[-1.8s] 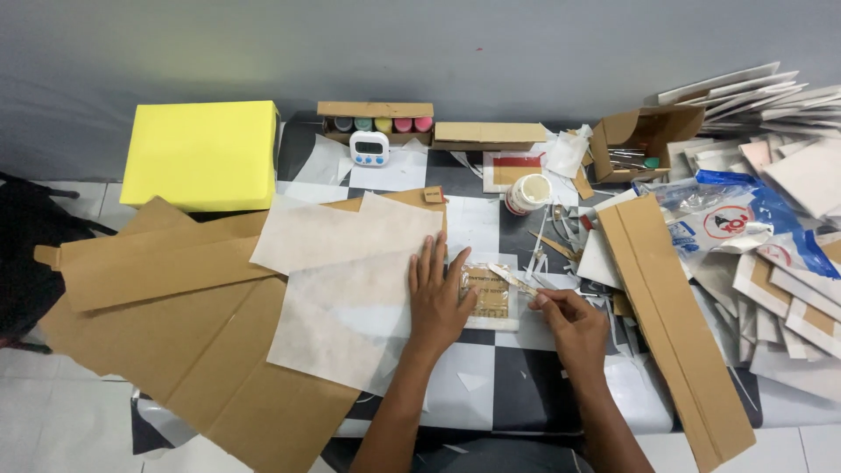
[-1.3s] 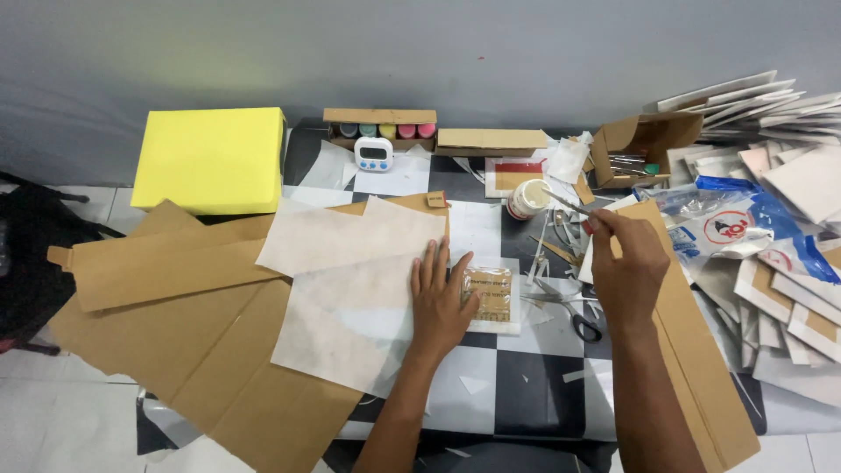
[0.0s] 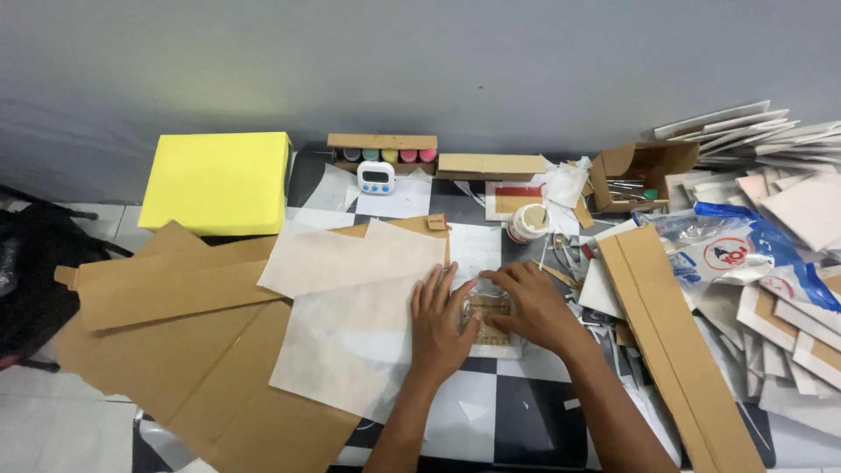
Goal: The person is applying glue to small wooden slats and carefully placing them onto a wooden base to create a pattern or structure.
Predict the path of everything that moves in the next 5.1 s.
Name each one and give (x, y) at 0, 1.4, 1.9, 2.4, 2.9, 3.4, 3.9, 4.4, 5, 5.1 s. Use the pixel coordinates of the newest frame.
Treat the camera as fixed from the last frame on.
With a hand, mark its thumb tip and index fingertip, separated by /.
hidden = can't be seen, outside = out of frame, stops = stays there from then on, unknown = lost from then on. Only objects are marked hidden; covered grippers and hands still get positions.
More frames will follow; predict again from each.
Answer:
left hand: (478, 314)/(476, 281) (457, 284)/(462, 282) (459, 294)/(462, 293) (458, 297)/(461, 300) (480, 310)/(488, 298) (480, 314)/(486, 301) stops
right hand: (494, 321)/(485, 277) (496, 319)/(484, 283) (495, 322)/(489, 295) (492, 321)/(488, 302) (494, 320)/(490, 306) (494, 319)/(502, 301) (496, 320)/(496, 299) (496, 319)/(499, 300) (497, 320)/(505, 294) (493, 320)/(495, 298)

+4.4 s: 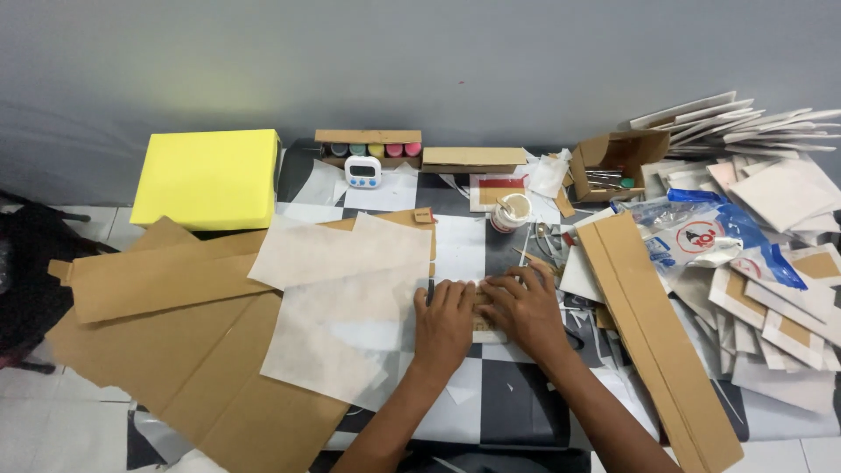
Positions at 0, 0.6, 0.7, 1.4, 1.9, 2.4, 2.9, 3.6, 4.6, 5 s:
left hand: (466, 304)/(474, 288) (465, 306)/(474, 289) (463, 304)/(472, 290) (461, 300)/(468, 293) (455, 294)/(464, 288) (449, 302)/(454, 291) (452, 326)/(446, 323) (448, 326)/(447, 312) (453, 331)/(446, 308) (453, 333)/(447, 306)
right hand: (480, 306)/(483, 288) (482, 307)/(488, 282) (478, 307)/(479, 286) (480, 307)/(485, 286) (482, 308)/(486, 291) (484, 304)/(489, 275) (502, 308)/(496, 295) stops

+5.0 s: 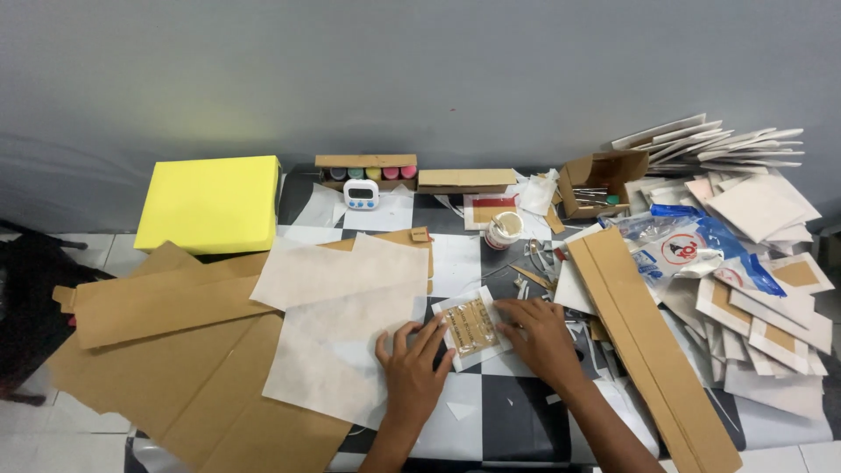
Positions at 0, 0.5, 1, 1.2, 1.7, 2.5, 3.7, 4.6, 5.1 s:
small brown patterned panel with white border and clear film: (470, 327) (486, 339) (493, 342) (493, 341) (490, 350) (494, 349) (489, 343) (486, 342) (485, 336)
black-handled scissors: (566, 346) (566, 346) (566, 346) (566, 346) (566, 346) (566, 346) (566, 346) (566, 346) (544, 323)
left hand: (453, 350)/(445, 323) (450, 334)/(448, 316) (478, 330)/(478, 313) (482, 329)/(478, 314) (476, 324)/(477, 317) (482, 322)/(479, 319) (481, 320)/(480, 320) (480, 323)/(478, 320) (472, 321)/(469, 317)
right hand: (499, 328)/(495, 303) (501, 316)/(495, 297) (501, 314)/(497, 306) (501, 313)/(499, 307) (498, 319)/(495, 312) (494, 315)/(490, 309) (487, 318)/(494, 314) (485, 318)/(493, 324) (547, 320)/(553, 316)

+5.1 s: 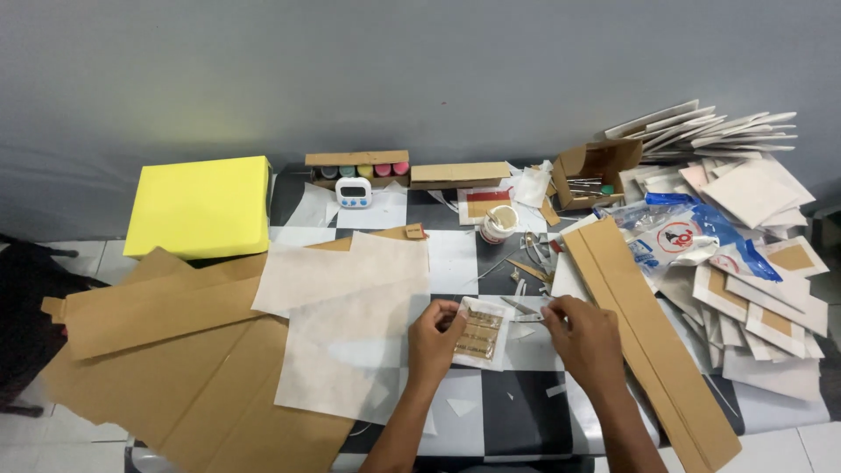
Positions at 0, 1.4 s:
black-handled scissors: (539, 318) (529, 338)
right hand: (542, 314)/(548, 310) (541, 361)/(532, 331)

